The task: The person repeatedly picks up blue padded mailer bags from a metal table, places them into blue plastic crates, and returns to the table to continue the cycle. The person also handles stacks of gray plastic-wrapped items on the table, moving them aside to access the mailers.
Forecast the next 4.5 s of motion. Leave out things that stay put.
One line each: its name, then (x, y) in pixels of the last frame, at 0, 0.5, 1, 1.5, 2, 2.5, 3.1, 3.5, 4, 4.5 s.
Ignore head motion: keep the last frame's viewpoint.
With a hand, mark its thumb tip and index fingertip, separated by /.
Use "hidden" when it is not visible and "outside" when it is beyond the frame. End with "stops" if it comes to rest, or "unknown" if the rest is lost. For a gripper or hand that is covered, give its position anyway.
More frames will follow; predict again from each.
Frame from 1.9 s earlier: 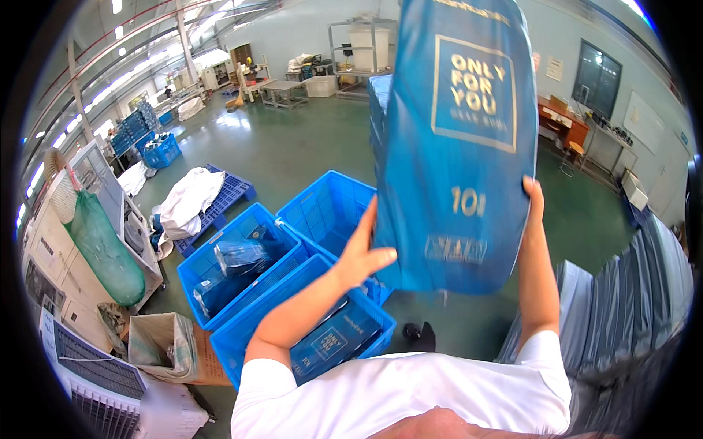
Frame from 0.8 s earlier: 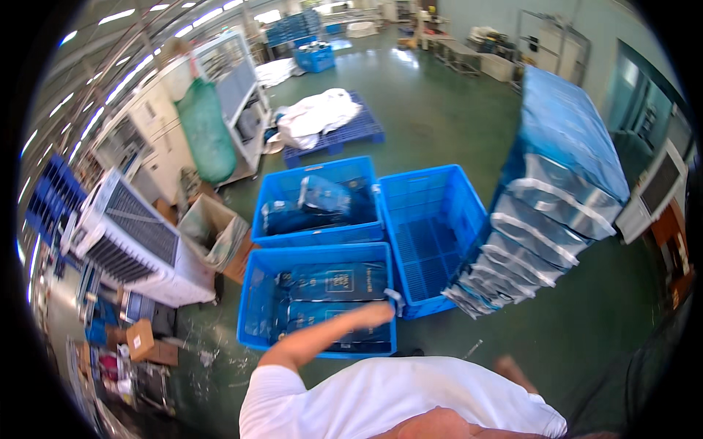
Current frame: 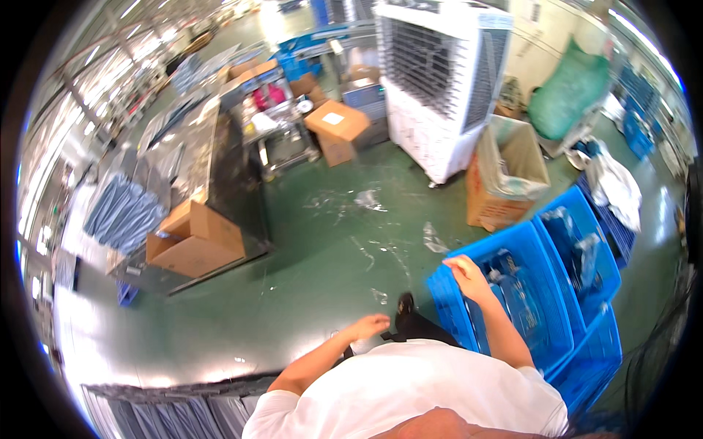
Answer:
blue Manhua printed pack: (315, 43) (315, 43) (315, 43) (315, 43) (315, 43) (315, 43) (233, 74) (190, 119) (172, 140) (163, 116)
left hand: (388, 323)/(389, 317) (296, 294)/(294, 298) (259, 226)/(261, 229) (180, 221)/(183, 220) (179, 245)/(178, 247) (175, 228)/(173, 232) (193, 165)/(193, 164) (184, 148)/(185, 148) (179, 146)/(184, 148) (158, 124)/(164, 128)
right hand: (459, 270)/(453, 263) (276, 153)/(260, 150) (326, 182)/(341, 184) (269, 145)/(279, 144) (231, 147)/(236, 148) (208, 123)/(209, 122) (223, 99)/(224, 99) (175, 106)/(174, 108) (191, 121)/(191, 128) (174, 99)/(174, 106)

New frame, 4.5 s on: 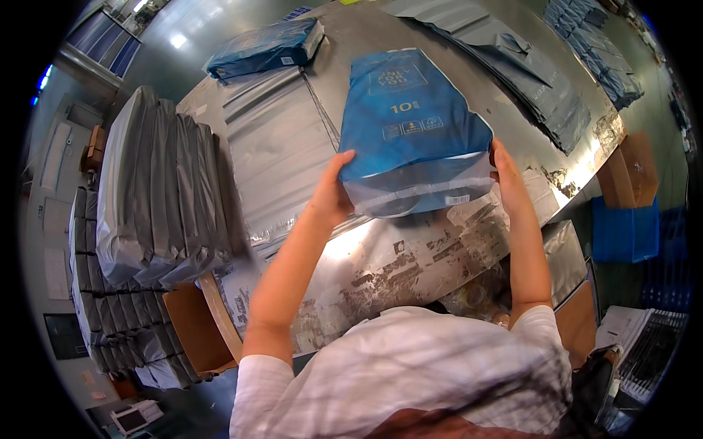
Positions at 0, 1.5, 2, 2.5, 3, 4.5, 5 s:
blue Manhua printed pack: (412, 123) (234, 380) (226, 364) (225, 379) (207, 402) (218, 369) (221, 361)
left hand: (351, 150)/(372, 155) (206, 353)/(191, 314) (252, 366)/(232, 347) (268, 371)/(220, 350) (250, 372)/(235, 379) (262, 385)/(255, 386) (267, 389)/(262, 391)
right hand: (496, 147)/(482, 133) (342, 252)/(317, 255) (305, 270)/(303, 264) (343, 326)/(318, 314) (350, 349)/(282, 336) (351, 345)/(288, 339) (348, 350)/(288, 342)

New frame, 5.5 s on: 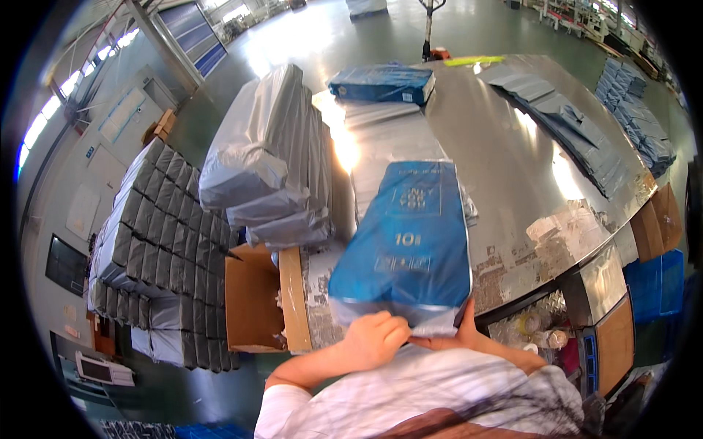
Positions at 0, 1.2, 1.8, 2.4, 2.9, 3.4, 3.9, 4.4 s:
blue Manhua printed pack: (406, 241) (408, 285) (186, 397) (167, 424) outside outside outside outside
left hand: (399, 340)/(405, 332) (408, 354)/(397, 309) outside outside outside outside outside outside
right hand: (477, 294)/(416, 305) (462, 299)/(442, 297) (256, 386)/(240, 385) (182, 409)/(186, 409) outside outside outside outside

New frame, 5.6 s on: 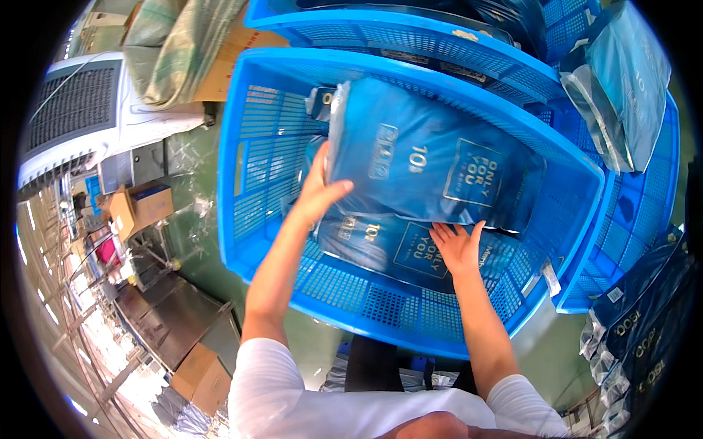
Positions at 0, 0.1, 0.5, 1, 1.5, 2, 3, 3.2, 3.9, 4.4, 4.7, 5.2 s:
blue Manhua printed pack: (431, 162) (434, 178) (401, 297) (672, 103) (643, 80) (643, 80) hidden hidden hidden hidden hidden hidden
blue Manhua printed pack: (406, 250) (406, 250) (406, 250) (406, 250) (406, 250) (412, 246) hidden hidden (653, 102) stops
blue Manhua printed pack: hidden hidden (447, 189) (447, 189) (447, 189) (447, 189) (447, 189) (447, 189) (447, 189) (421, 188) (414, 208) outside
left hand: (352, 188)/(332, 145) (367, 230)/(329, 171) (301, 432)/(245, 376) (611, 253)/(598, 187) (450, 218)/(444, 208) (442, 202)/(436, 196) unknown
right hand: (485, 222)/(451, 216) (489, 224)/(457, 208) (463, 333)/(439, 308) unknown

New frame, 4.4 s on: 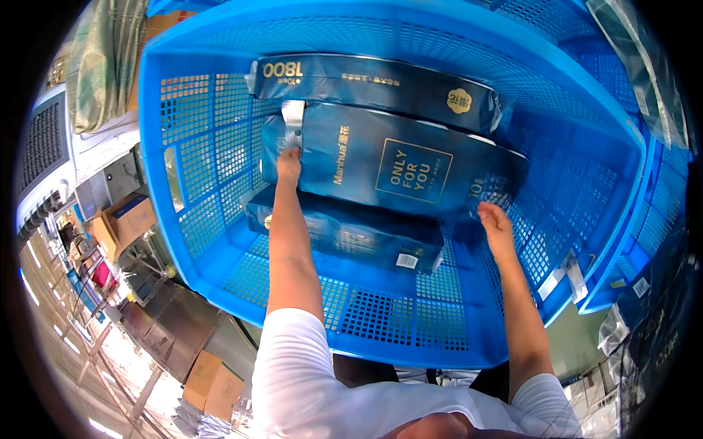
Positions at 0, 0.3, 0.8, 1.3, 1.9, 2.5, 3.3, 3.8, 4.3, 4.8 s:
blue Manhua printed pack: (401, 165) (386, 203) hidden hidden hidden hidden hidden hidden hidden hidden
blue Manhua printed pack: (349, 234) (349, 234) (349, 234) (349, 234) (349, 234) (341, 233) (390, 375) hidden hidden hidden
left hand: (292, 150)/(289, 151) (296, 231)/(301, 238) unknown
right hand: (480, 212)/(479, 204) (479, 240)/(506, 198) unknown

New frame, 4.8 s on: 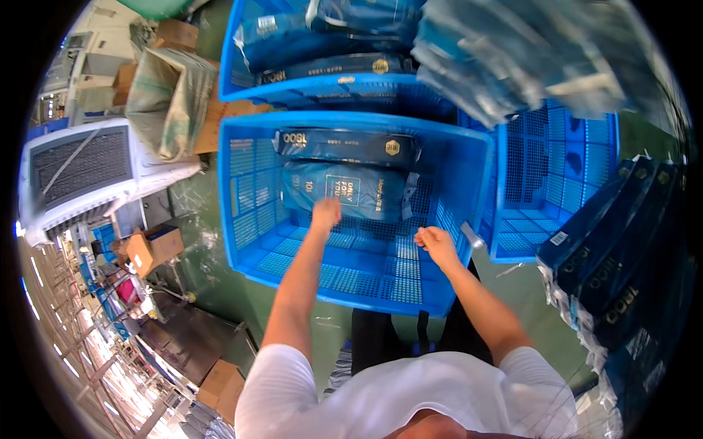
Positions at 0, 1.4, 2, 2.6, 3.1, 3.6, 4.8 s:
blue Manhua printed pack: (346, 191) (344, 209) (438, 350) outside hidden hidden (547, 14)
blue Manhua printed pack: (346, 145) (346, 145) (346, 145) (346, 145) (346, 145) (346, 145) (333, 169)
left hand: (337, 199)/(339, 211) (341, 246)/(339, 228) (347, 356)/(303, 325) unknown
right hand: (420, 230)/(418, 237) (398, 210)/(398, 211) outside (453, 403)/(517, 285) unknown

